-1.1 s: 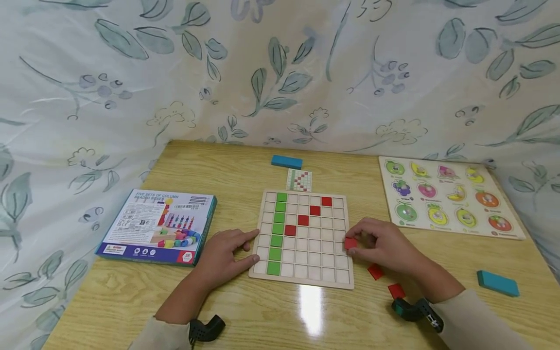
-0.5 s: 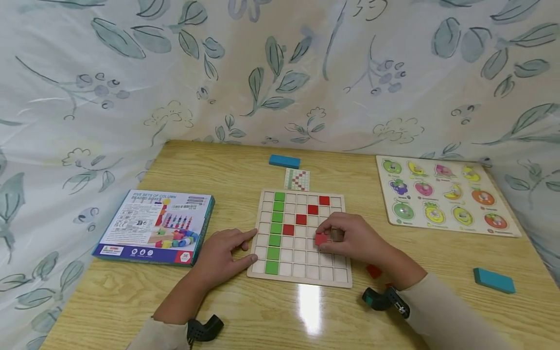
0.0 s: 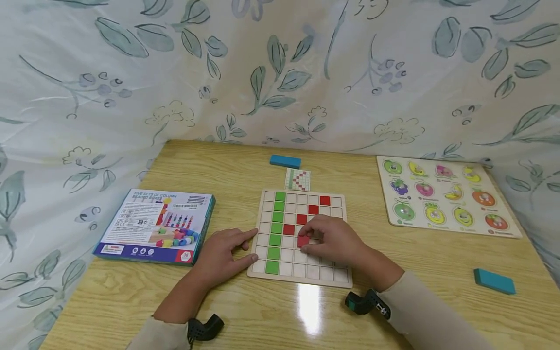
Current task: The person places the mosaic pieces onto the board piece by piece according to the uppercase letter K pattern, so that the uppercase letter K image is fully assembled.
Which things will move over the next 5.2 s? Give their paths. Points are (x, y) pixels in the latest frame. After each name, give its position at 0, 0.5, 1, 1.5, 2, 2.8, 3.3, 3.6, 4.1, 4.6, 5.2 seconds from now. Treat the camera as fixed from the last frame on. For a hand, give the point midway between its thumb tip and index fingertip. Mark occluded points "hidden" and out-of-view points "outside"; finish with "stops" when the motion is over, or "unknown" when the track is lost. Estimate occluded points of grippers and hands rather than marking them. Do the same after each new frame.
red square mosaic tile: (374, 271) (374, 271) (374, 271) (374, 271) (374, 271) (374, 271) (374, 271) (374, 271) (373, 268) (371, 266) (354, 253)
right hand: (303, 245) (301, 246) (300, 246) (300, 247) (307, 244) (353, 253) (374, 268) (376, 269) (373, 272) (371, 271) (355, 258)

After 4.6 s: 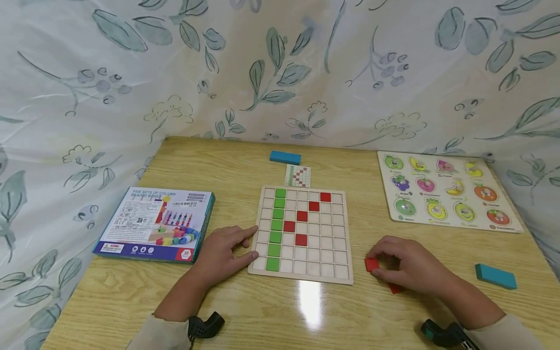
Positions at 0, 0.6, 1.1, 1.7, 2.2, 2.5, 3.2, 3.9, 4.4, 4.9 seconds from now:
red square mosaic tile: (372, 263) (355, 251) (329, 251) (314, 253) stops
right hand: (372, 268) (356, 255) (330, 256) (314, 257) (314, 258) (315, 259) (341, 257) (388, 282) (399, 292) (398, 290)

